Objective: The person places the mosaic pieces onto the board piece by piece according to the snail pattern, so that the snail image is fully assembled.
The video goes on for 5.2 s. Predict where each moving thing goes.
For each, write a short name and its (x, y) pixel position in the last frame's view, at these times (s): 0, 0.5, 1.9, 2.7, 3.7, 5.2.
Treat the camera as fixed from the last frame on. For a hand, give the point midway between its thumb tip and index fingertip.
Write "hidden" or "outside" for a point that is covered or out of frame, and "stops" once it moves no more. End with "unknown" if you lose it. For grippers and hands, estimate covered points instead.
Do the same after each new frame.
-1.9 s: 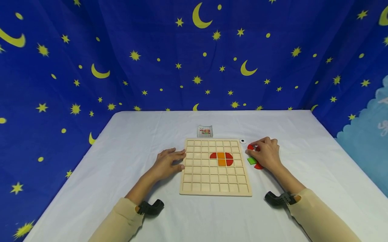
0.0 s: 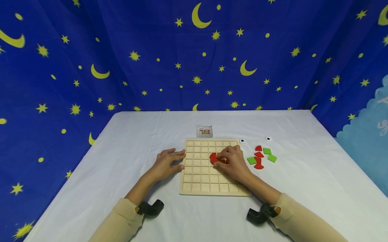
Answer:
green square tile: (272, 158) (272, 158) hidden (273, 158) (266, 155) (223, 169)
right hand: (214, 162) (213, 163) (254, 153) (271, 159) (264, 157) (219, 171)

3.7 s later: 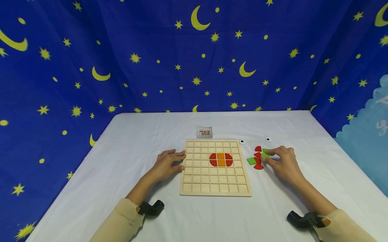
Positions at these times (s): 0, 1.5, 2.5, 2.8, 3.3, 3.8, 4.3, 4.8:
green square tile: (266, 155) (222, 170) stops
right hand: (263, 157) (219, 171) (221, 170) (234, 167) (261, 159) (266, 154) (265, 161) (260, 155)

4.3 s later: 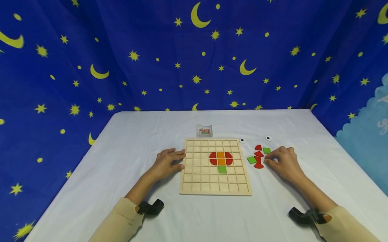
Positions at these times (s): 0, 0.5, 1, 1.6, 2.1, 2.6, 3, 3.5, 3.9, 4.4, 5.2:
red quarter-circle tile: (259, 154) (257, 152) (257, 152) (254, 151) (254, 152) (243, 158) (233, 166) (231, 169) stops
red quarter-circle tile: (258, 159) (255, 158) (250, 156) (246, 153) stops
right hand: (265, 160) (260, 154) (259, 154) (253, 152) (253, 153) (240, 161) (231, 168) (228, 170) (228, 170) (232, 167) (262, 149)

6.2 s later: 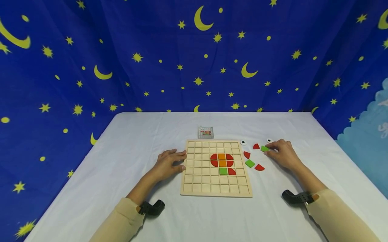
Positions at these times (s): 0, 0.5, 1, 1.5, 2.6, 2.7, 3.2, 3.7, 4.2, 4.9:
green square tile: (265, 149) (263, 149) (244, 156) (222, 166) (215, 170) stops
right hand: (265, 150) (264, 151) (244, 157) (222, 167) (213, 171) (213, 171) (218, 169) (239, 165) (255, 167) (262, 172)

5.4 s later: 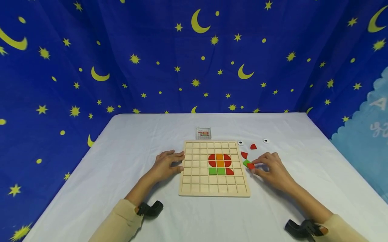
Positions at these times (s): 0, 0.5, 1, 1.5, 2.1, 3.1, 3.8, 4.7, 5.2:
red quarter-circle tile: (250, 166) (223, 166) (208, 169) (205, 170) stops
green square tile: (246, 163) (246, 163) (246, 163) (246, 163) (246, 163) (248, 163) (247, 162) (235, 160) (212, 162)
right hand: (251, 168) (223, 168) (207, 171) (204, 172) (204, 171) (243, 163) (248, 164) (235, 162) (212, 163)

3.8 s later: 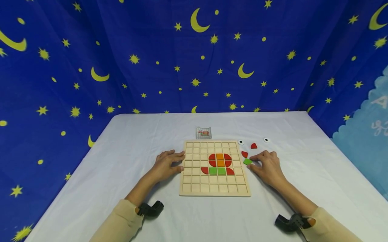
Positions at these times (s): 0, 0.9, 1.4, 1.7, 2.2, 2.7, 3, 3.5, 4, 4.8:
green square tile: (247, 161) (235, 160) (212, 161) (206, 162) stops
right hand: (249, 163) (236, 161) (212, 163) (206, 162) (204, 163) (204, 162) (211, 160) (241, 147) (252, 146) (255, 153)

